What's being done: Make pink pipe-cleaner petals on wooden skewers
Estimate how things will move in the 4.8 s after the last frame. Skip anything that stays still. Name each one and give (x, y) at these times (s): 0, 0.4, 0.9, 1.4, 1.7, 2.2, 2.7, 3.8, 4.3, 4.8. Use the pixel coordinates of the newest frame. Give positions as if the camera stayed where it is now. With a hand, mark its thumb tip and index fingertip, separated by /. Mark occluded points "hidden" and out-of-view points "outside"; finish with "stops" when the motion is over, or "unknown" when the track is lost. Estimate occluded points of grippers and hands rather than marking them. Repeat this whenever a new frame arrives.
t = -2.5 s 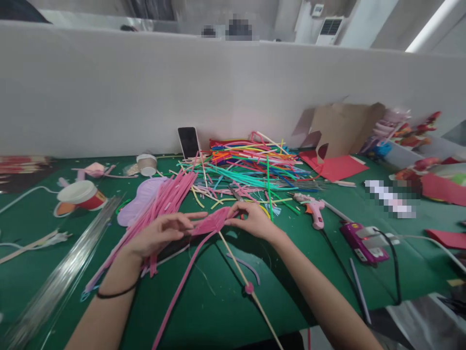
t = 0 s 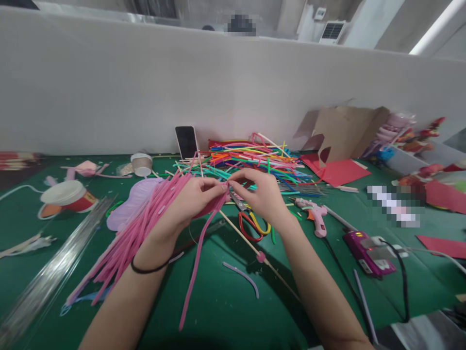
pink pipe-cleaner petal on wooden skewer: (217, 200) (216, 202) (214, 204) (213, 203) (216, 201) (222, 203) (229, 191) (184, 171) (193, 170) (188, 168)
left hand: (231, 186)/(231, 195) (232, 185)/(231, 193) (230, 186)/(229, 189) (229, 183)/(227, 187) (232, 182)/(229, 183) (238, 185)/(229, 183) (247, 198)/(249, 192) (198, 160)/(192, 161) (205, 161)/(205, 163) (201, 162)/(204, 166)
right hand: (233, 184)/(227, 185) (231, 182)/(229, 183) (231, 184)/(229, 183) (234, 189)/(223, 188) (237, 174)/(234, 185) (236, 181)/(235, 189) (241, 175)/(239, 181) (244, 172)/(237, 170) (242, 163)/(236, 162) (242, 197)/(242, 197)

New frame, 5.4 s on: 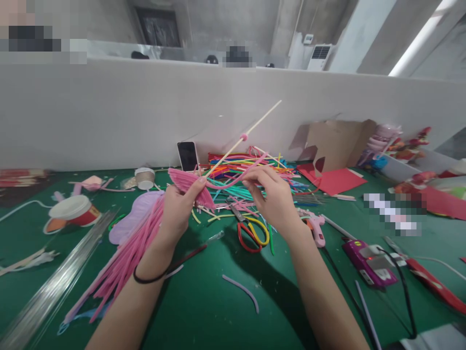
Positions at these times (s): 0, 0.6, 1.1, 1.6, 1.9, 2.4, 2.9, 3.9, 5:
pink pipe-cleaner petal on wooden skewer: (195, 185) (188, 182) (191, 182) (199, 185) (192, 183) (191, 184) (191, 184) (210, 205) (215, 199)
left hand: (205, 180)/(205, 185) (196, 175)/(200, 180) (199, 176)/(203, 182) (210, 180)/(212, 188) (202, 176)/(208, 181) (199, 175)/(206, 175) (196, 176)/(202, 173) (222, 200)/(224, 204) (227, 204)/(219, 213)
right hand: (249, 182)/(241, 183) (243, 188)/(239, 182) (241, 191)/(234, 189) (243, 185)/(233, 179) (247, 178)/(247, 174) (221, 203)/(220, 190) (222, 196)/(221, 195) (232, 192)/(230, 190) (232, 195)/(233, 182)

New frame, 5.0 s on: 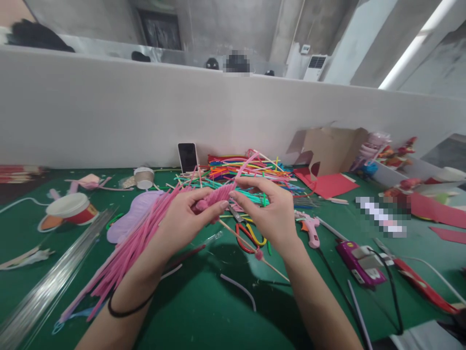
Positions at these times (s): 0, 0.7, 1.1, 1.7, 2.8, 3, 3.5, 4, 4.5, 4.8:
pink pipe-cleaner petal on wooden skewer: (218, 198) (219, 204) (219, 207) (231, 198) (207, 180) (211, 180) (208, 185) (205, 191) (211, 197) (202, 201)
left hand: (229, 203)/(221, 212) (233, 208)/(229, 212) (235, 210)/(229, 215) (227, 208)/(224, 207) (204, 180)/(209, 185) (206, 180)/(211, 190) (198, 177)/(209, 192) (201, 178)/(211, 193) (206, 184)/(212, 199) (201, 199)/(200, 206)
right hand: (235, 194)/(235, 182) (236, 198)/(234, 189) (237, 199)/(234, 198) (254, 192)/(248, 193) (228, 195)/(225, 196) (233, 192)/(228, 195) (231, 195)/(226, 199) (229, 197)/(225, 201) (240, 192)/(227, 190) (235, 211)/(229, 190)

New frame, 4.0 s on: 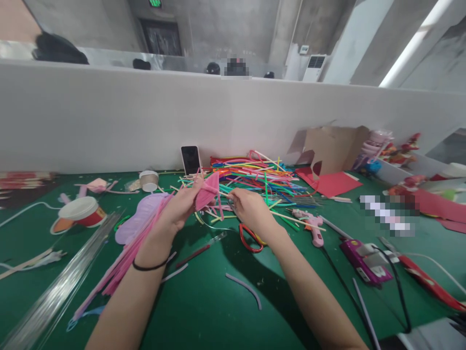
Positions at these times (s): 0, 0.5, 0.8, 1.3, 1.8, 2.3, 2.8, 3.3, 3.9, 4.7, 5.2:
pink pipe-cleaner petal on wooden skewer: (209, 192) (215, 198) (206, 202) (202, 210) (193, 207) (191, 207) (203, 205) stops
scissors with red and yellow handles: (248, 231) (248, 231) (248, 231) (248, 231) (249, 220) (265, 206) (289, 207) (277, 213) (280, 216) (290, 207) (284, 209)
left hand: (204, 179)/(214, 194) (210, 185)/(216, 199) (204, 199)/(204, 207) (200, 209)/(202, 217) (190, 204)/(194, 208) (189, 204)/(192, 208) (223, 208)/(225, 204) (246, 212)/(246, 214) (251, 220)/(251, 229) (255, 214)/(250, 225) (258, 223)/(252, 229)
right hand: (232, 197)/(229, 201) (242, 192)/(230, 191) (238, 211)/(232, 191) (255, 232)/(262, 220) (249, 232)/(256, 227) (263, 220)/(265, 219) (260, 230)/(254, 226) (249, 245)/(244, 236) (257, 221)/(253, 232) (262, 215)/(256, 228) (255, 222)/(256, 232)

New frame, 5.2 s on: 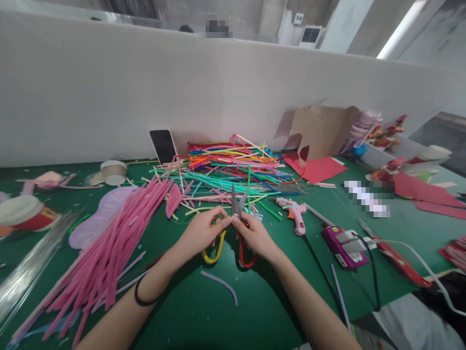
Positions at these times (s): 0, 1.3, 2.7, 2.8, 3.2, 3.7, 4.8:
scissors with red and yellow handles: (234, 224) (234, 223) (232, 228) (232, 227) (231, 228) (229, 226) (229, 234)
left hand: (234, 219)/(229, 225) (227, 219)/(220, 224) (224, 217)/(219, 229) (224, 216)/(219, 227) (218, 221)/(216, 232) (208, 223)/(215, 229) (162, 212)/(164, 221)
right hand: (232, 217)/(233, 227) (236, 212)/(233, 223) (232, 215)/(231, 229) (234, 214)/(233, 230) (230, 215)/(231, 231) (230, 212)/(231, 228) (219, 235)/(225, 227)

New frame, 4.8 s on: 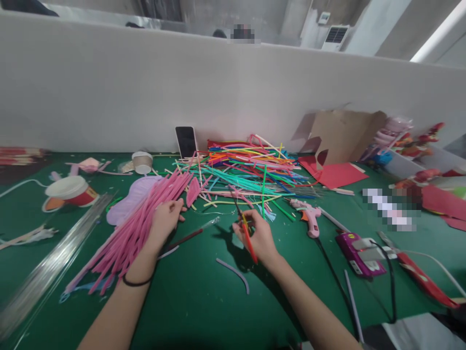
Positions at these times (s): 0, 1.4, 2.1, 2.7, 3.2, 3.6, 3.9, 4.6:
pink pipe-cleaner petal on wooden skewer: (193, 192) (198, 202) stops
scissors with red and yellow handles: (245, 227) (227, 229) (227, 229) (224, 230) (221, 231) (221, 233) (220, 236) (229, 237)
left hand: (184, 200)/(185, 209) (197, 215)/(198, 220) (193, 214)/(193, 219) (199, 220)/(197, 215) (197, 220)/(194, 216) (198, 218)/(195, 217) (198, 219)/(196, 217) (193, 214)/(196, 217)
right hand: (235, 226)/(241, 219) (232, 232)/(239, 227) (233, 235)/(241, 231) (225, 236)/(233, 229) (222, 239)/(230, 232) (220, 242)/(234, 239) (222, 241)/(231, 238) (232, 241)/(242, 238)

